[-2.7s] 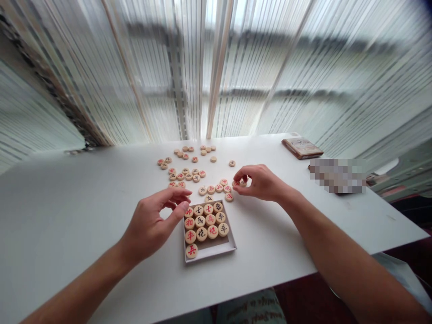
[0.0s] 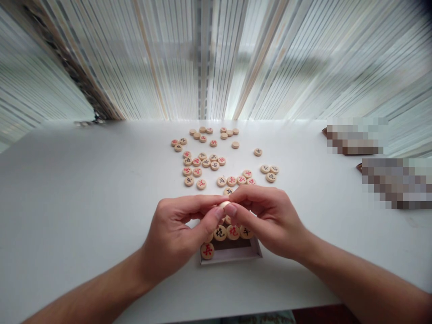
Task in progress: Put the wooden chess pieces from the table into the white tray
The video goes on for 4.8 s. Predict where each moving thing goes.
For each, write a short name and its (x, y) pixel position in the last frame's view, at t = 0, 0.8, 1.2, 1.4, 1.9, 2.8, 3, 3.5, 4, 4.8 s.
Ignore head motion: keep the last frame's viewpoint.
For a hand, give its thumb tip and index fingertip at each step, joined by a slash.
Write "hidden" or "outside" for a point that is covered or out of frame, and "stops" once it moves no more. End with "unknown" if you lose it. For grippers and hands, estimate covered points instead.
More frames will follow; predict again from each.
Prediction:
round wooden chess piece with red 兵: (225, 207) (225, 204) (225, 204) (225, 204) (231, 213) (230, 212) (232, 215) (231, 218) stops
left hand: (224, 209)/(232, 199) (224, 207)/(234, 189) (225, 211)/(232, 192) (230, 214)/(235, 193) (232, 225)/(240, 204) (229, 224)/(236, 204) (231, 225)/(240, 206) (231, 226)/(248, 209) (231, 228)/(250, 212) (228, 228)/(247, 213)
right hand: (218, 216)/(224, 220) (224, 212)/(220, 217) (222, 223)/(221, 219) (222, 223)/(221, 219) (217, 239)/(234, 224) (223, 241)/(234, 221) (222, 247)/(237, 224) (221, 227)/(238, 230) (222, 228)/(242, 236) (224, 239)/(242, 235)

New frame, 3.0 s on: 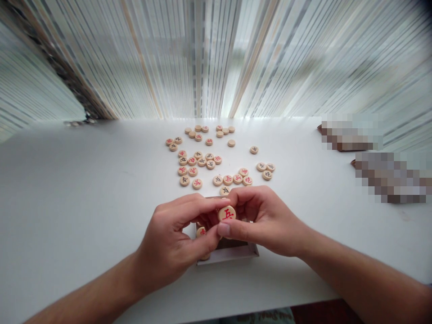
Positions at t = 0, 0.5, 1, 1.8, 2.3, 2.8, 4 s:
round wooden chess piece with red 兵: (227, 215) (225, 218) (226, 220) (227, 220) (224, 215) (221, 202) (220, 198)
left hand: (226, 225)/(235, 205) (226, 226)/(242, 208) (226, 228)/(244, 211) (223, 229)/(241, 212) (221, 228)/(231, 203) (219, 213)/(220, 193) (224, 208)/(220, 192)
right hand: (215, 249)/(232, 224) (215, 228)/(233, 230) (216, 229)/(237, 236) (218, 240)/(236, 235) (223, 211)/(233, 226) (218, 212)/(223, 200) (222, 203)/(212, 191)

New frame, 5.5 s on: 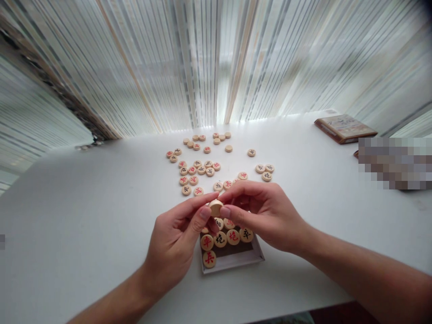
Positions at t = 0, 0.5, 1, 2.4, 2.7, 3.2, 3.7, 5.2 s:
round wooden chess piece with red 兵: (216, 208) (215, 213) (218, 212) (221, 214) (222, 216) (223, 217) (220, 215) (213, 250)
left hand: (213, 206)/(222, 193) (212, 214)/(218, 203) (222, 222)/(223, 201) (222, 225)/(226, 202) (221, 225)/(228, 205) (221, 226)/(227, 203) (223, 224)/(227, 206) (191, 193)/(204, 192)
right hand: (214, 224)/(217, 209) (215, 227)/(215, 207) (217, 221)/(218, 206) (216, 216)/(223, 212) (216, 234)/(226, 214) (216, 233)/(227, 212) (214, 233)/(220, 212) (214, 255)/(217, 247)

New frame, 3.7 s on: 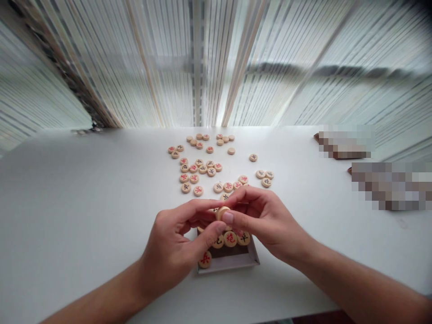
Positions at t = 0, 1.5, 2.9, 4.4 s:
round wooden chess piece with red 兵: (224, 215) (213, 250) (204, 262) (205, 260)
left hand: (225, 225)/(232, 206) (196, 190)/(209, 191) (206, 200)/(217, 199) (193, 182)/(197, 188)
right hand: (218, 232)/(225, 212) (213, 255)/(217, 247) (208, 264)/(209, 270) (274, 163)/(277, 169)

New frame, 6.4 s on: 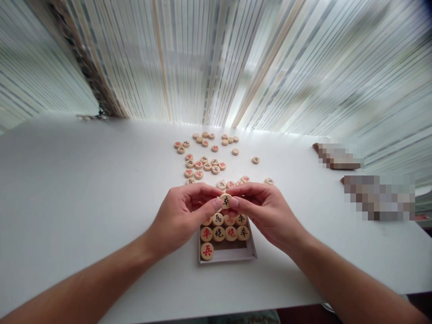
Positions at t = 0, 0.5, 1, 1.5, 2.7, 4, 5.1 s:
round wooden chess piece with black 卒: (225, 201) (230, 205) (229, 207) (230, 209) (232, 203) (233, 207) (232, 210)
left hand: (230, 205)/(230, 198) (234, 207)/(233, 203) (234, 210)/(233, 207) (231, 213)/(233, 207) (237, 214)/(236, 191) (237, 223)/(236, 199) (232, 213)/(235, 209)
right hand: (226, 207)/(226, 194) (232, 213)/(230, 200) (231, 220)/(231, 202) (229, 222)/(231, 204) (235, 205)/(230, 198) (232, 230)/(233, 202) (231, 218)/(234, 210)

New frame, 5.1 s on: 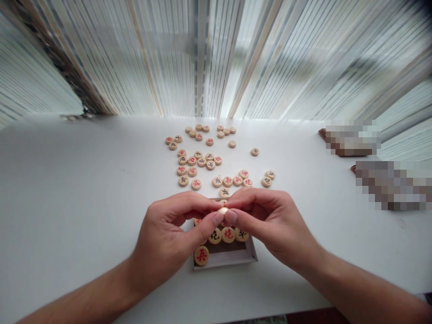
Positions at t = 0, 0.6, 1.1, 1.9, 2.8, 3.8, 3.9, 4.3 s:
round wooden chess piece with black 卒: (224, 213) (224, 207) (223, 205) (226, 212) (227, 215) (230, 221) stops
left hand: (224, 216)/(228, 211) (226, 215)/(228, 197) (226, 211)/(230, 193) (224, 223)/(229, 203) (224, 227)/(236, 205) (233, 232)/(244, 207) (231, 229)/(246, 207) (224, 227)/(241, 206)
right hand: (220, 225)/(225, 213) (228, 205)/(224, 195) (225, 215)/(220, 193) (222, 237)/(219, 202) (225, 238)/(221, 216) (227, 235)/(228, 225) (229, 243)/(227, 223) (235, 254)/(220, 215)

